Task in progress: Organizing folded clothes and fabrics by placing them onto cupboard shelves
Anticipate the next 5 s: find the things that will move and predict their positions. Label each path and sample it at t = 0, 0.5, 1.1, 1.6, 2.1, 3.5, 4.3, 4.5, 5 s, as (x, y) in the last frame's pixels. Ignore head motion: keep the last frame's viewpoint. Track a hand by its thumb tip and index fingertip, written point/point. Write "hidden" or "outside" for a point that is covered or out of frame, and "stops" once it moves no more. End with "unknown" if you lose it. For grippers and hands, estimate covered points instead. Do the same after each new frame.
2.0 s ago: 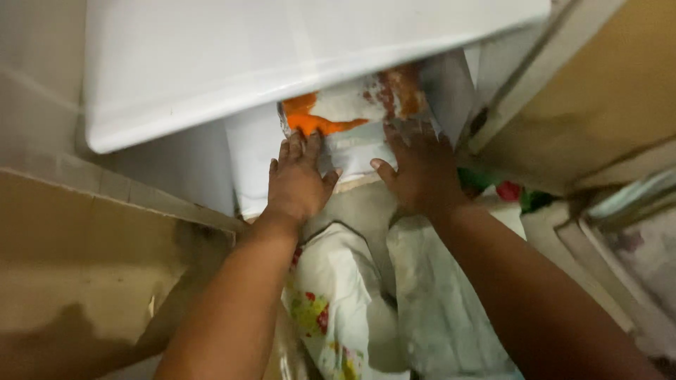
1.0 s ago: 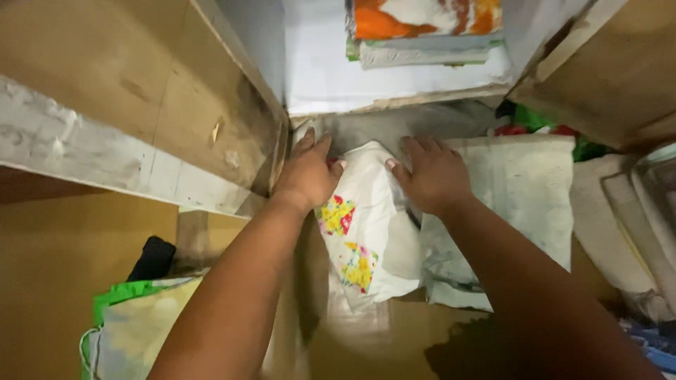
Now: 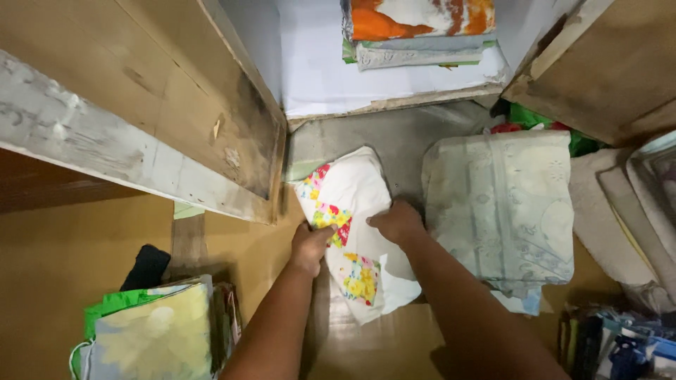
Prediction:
white cloth with floral diamond patches: (356, 232) (347, 212) (468, 208) (485, 213) (483, 221) (496, 182) (485, 192) (484, 196) (507, 196)
left hand: (336, 226)/(331, 218) (311, 186)/(315, 182) (381, 153)/(371, 148) (464, 181)/(461, 127) (446, 189)/(431, 153) (510, 176)/(508, 133) (471, 182)/(466, 130) (466, 189)/(460, 148) (483, 200)/(478, 162)
right hand: (368, 221)/(391, 210) (359, 196)/(359, 188) (509, 177)/(496, 161) (515, 200)/(489, 178) (578, 232)/(584, 189) (508, 178)/(515, 138) (545, 193)/(560, 129) (556, 199)/(563, 145) (621, 216)/(614, 168)

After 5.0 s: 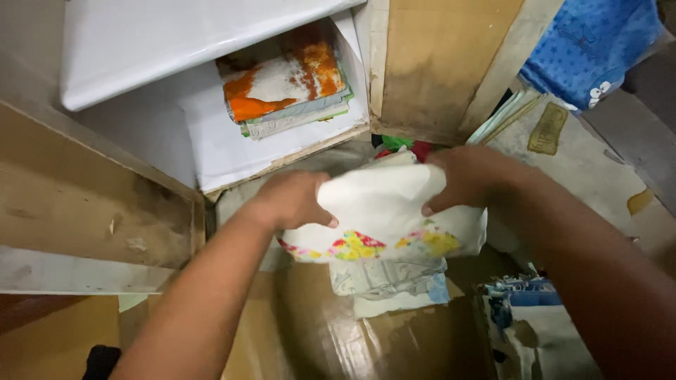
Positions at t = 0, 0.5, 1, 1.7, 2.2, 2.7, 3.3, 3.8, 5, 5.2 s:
white cloth with floral diamond patches: (384, 216) (360, 189) (369, 215) (376, 211) (369, 213) (377, 219) (380, 213) (379, 213) (373, 212) (374, 214)
left hand: (333, 230)/(331, 200) (312, 215)/(314, 198) (341, 237)/(318, 202) (344, 220)/(345, 198) (371, 234)/(366, 201) (358, 228)/(345, 198) (374, 231)/(365, 198) (371, 230)/(362, 198) (353, 232)/(348, 201) (327, 235)/(325, 206)
right hand: (432, 215)/(426, 178) (432, 219)/(411, 190) (410, 225)/(422, 181) (422, 183)/(431, 177) (377, 221)/(377, 192) (395, 228)/(396, 189) (399, 225)/(401, 186) (396, 226)/(397, 186) (402, 216)/(400, 176) (412, 212)/(401, 178)

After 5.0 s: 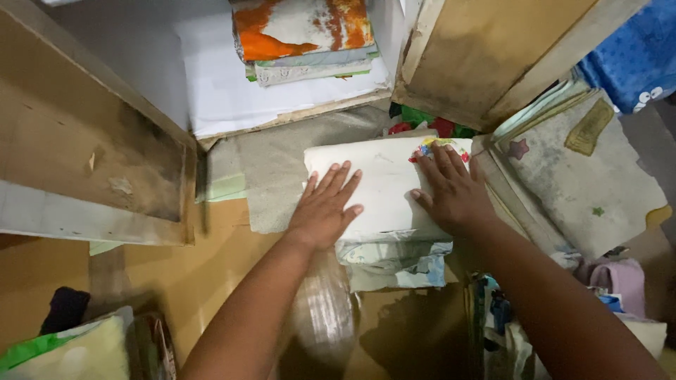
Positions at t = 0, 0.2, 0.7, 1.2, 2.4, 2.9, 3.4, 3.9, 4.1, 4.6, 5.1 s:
white cloth with floral diamond patches: (386, 188) (385, 189) (393, 195) (392, 194) (392, 210) (387, 204) (397, 205) (389, 200) (371, 183) (317, 144) (282, 51)
left hand: (362, 206)/(360, 171) (332, 205)/(334, 173) (293, 219)/(308, 184) (288, 219)/(328, 187) (313, 185)/(295, 179) (375, 206)/(370, 168) (339, 202)/(297, 179) (318, 200)/(318, 196) (293, 187)/(293, 181) (230, 154)/(225, 136) (202, 62)/(176, 43)
right hand: (414, 196)/(420, 153) (426, 193)/(421, 155) (479, 219)/(459, 201) (494, 225)/(453, 187) (478, 167)/(485, 158) (394, 206)/(403, 160) (449, 196)/(473, 165) (447, 184)/(444, 174) (436, 165)/(439, 169) (398, 157)/(394, 104) (358, 58)/(365, 16)

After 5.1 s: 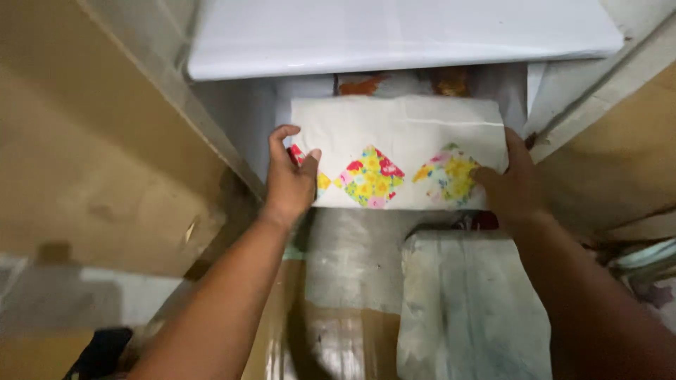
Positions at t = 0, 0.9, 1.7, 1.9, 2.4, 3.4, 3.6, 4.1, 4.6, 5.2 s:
white cloth with floral diamond patches: (397, 153) (402, 90) (405, 102) (408, 96) (410, 102) stops
pale cloth with faded blue stripes: (475, 306) (475, 306) (475, 306) (475, 306) (475, 306) (475, 306) (475, 306) (475, 306) (456, 301) (449, 303)
left hand: (315, 152)/(295, 131) (357, 81)/(354, 74) (403, 108)/(383, 83) (398, 112)/(376, 73) (391, 149)/(378, 106) (393, 287)/(371, 224) (402, 292)/(382, 230) (410, 329)/(390, 274) (429, 341)/(404, 297) (434, 334)/(426, 307)
right hand: (476, 172)/(491, 131) (456, 73)/(465, 58) (419, 91)/(438, 73) (423, 98)/(443, 69) (441, 144)/(466, 106) (524, 310)/(564, 260) (546, 327)/(588, 279) (529, 358)/(538, 331) (522, 345)/(540, 327) (498, 323)/(501, 306)

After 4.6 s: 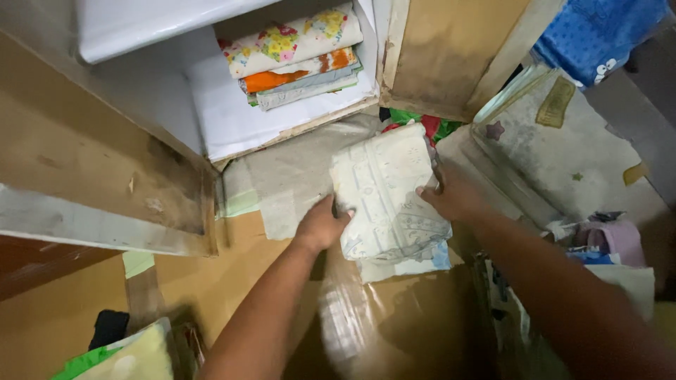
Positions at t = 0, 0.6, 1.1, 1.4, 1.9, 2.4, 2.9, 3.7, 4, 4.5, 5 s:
pale cloth with faded blue stripes: (389, 195) (384, 199) (390, 206) (388, 211) (398, 205) (387, 189) (386, 169) (400, 212) (402, 212) (392, 220) (399, 210)
left hand: (352, 212)/(331, 193) (354, 205)/(351, 195) (351, 192)/(348, 188) (349, 195)/(345, 185) (369, 199)/(351, 170) (312, 156)/(310, 155) (324, 172)/(289, 160) (359, 225)/(362, 189) (395, 219)/(389, 185) (357, 200)/(329, 180) (358, 189)/(327, 168)
right hand: (418, 191)/(432, 177) (399, 182)/(402, 173) (410, 174)/(410, 168) (415, 164)/(415, 154) (435, 164)/(440, 141) (431, 156)/(404, 138) (406, 167)/(400, 120) (419, 213)/(431, 186) (391, 195)/(397, 167) (412, 213)/(437, 184) (447, 216)/(464, 183)

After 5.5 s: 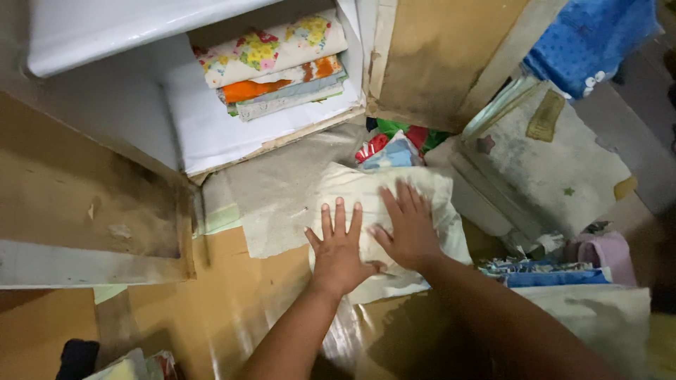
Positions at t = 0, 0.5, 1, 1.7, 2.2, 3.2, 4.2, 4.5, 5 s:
left hand: (384, 271)/(356, 204) (377, 273)/(351, 203) (379, 271)/(343, 203) (379, 268)/(351, 206) (405, 289)/(405, 282) (339, 206)/(326, 180) (343, 208)/(344, 211) (343, 224)/(339, 219) (343, 240)/(349, 225)
right hand: (374, 229)/(384, 188) (451, 223)/(477, 213) (453, 250)/(462, 253) (449, 258)/(458, 249) (431, 186)/(438, 191) (378, 209)/(386, 179) (374, 281)/(367, 231) (399, 255)/(400, 222) (432, 216)/(427, 211)

